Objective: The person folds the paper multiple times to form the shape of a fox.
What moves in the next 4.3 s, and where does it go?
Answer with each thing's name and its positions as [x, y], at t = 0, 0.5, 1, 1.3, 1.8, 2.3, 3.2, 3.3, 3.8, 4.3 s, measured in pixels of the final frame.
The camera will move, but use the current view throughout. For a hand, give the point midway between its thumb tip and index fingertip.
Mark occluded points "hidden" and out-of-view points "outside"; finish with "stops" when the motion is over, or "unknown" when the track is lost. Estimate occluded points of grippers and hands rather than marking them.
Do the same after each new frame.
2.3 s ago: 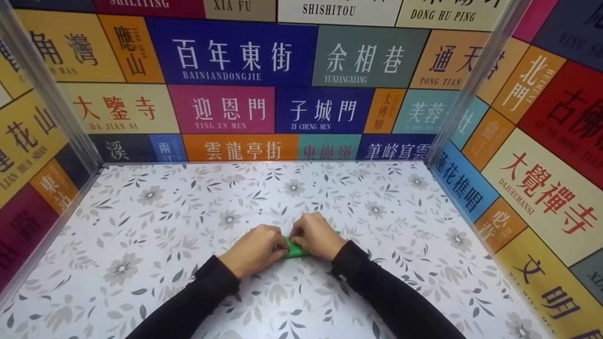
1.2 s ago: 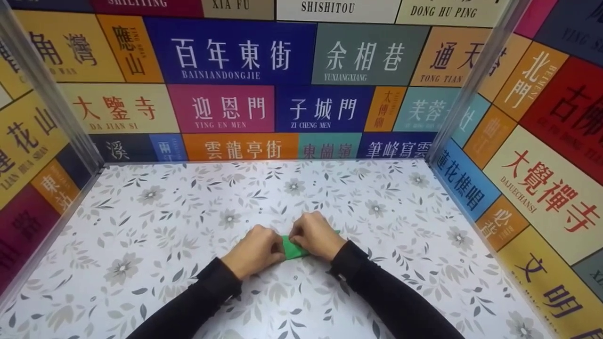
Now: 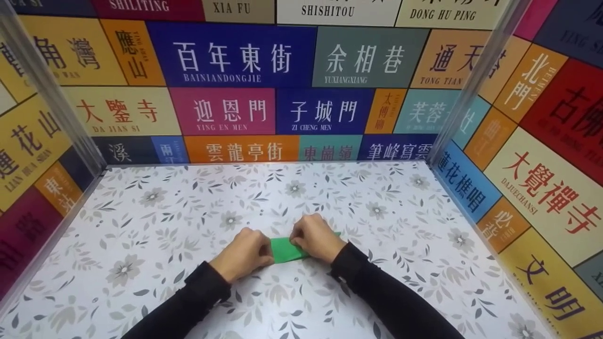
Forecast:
left hand: [279, 256] [275, 256] [280, 248] [289, 249] stops
right hand: [297, 236] [297, 235] [298, 235] [297, 235] [298, 235] [299, 236] [296, 251] [295, 251] [297, 251] [303, 252]

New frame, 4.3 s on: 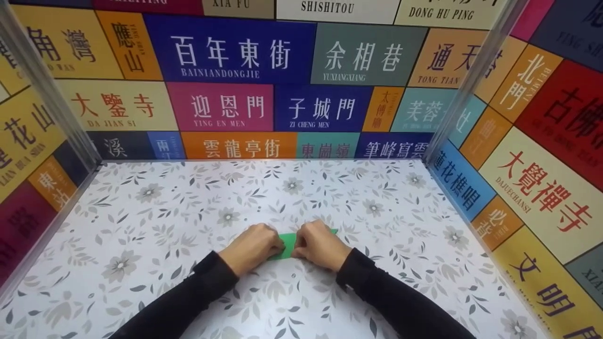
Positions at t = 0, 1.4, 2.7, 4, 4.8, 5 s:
right hand: [300, 248] [325, 245] [329, 238] [335, 229] [329, 225] [328, 226]

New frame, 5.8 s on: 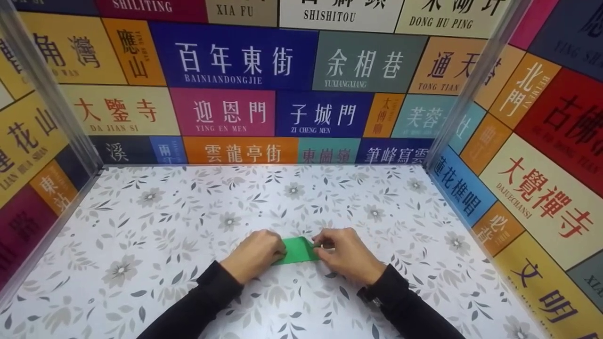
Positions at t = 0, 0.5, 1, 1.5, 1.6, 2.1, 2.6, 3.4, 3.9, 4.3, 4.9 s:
right hand: [320, 244] [315, 252] [313, 258] [311, 264] [311, 266] [309, 268] [307, 270] [304, 274] [308, 271] stops

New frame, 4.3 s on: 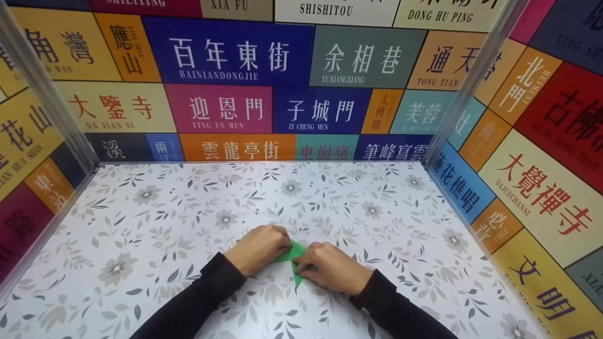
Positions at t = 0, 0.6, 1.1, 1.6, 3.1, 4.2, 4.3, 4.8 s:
right hand: [304, 269] [305, 268] [314, 239] [301, 235] [305, 239] [314, 245] [315, 245] [321, 250]

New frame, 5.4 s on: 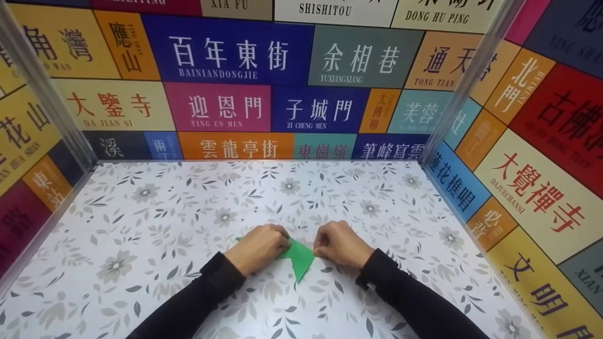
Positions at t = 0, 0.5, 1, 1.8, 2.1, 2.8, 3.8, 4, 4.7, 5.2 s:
green origami paper: [297, 254] [296, 255] [296, 255] [291, 251] [285, 248] stops
left hand: [293, 243] [294, 243] [294, 242] [291, 243] [278, 237] [259, 239] [259, 236] [261, 234] [266, 231] [270, 233]
right hand: [321, 246] [320, 238] [306, 238] [301, 245] stops

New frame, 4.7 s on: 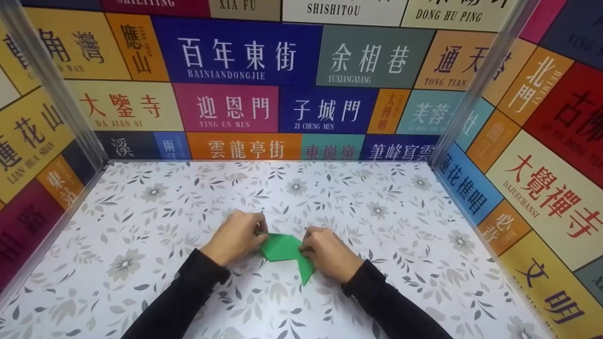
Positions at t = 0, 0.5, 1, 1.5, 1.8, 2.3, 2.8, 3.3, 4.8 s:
green origami paper: [288, 249] [289, 249] [297, 254] [300, 258] stops
left hand: [273, 232] [277, 234] [291, 252] [298, 262] [300, 262] [297, 258] stops

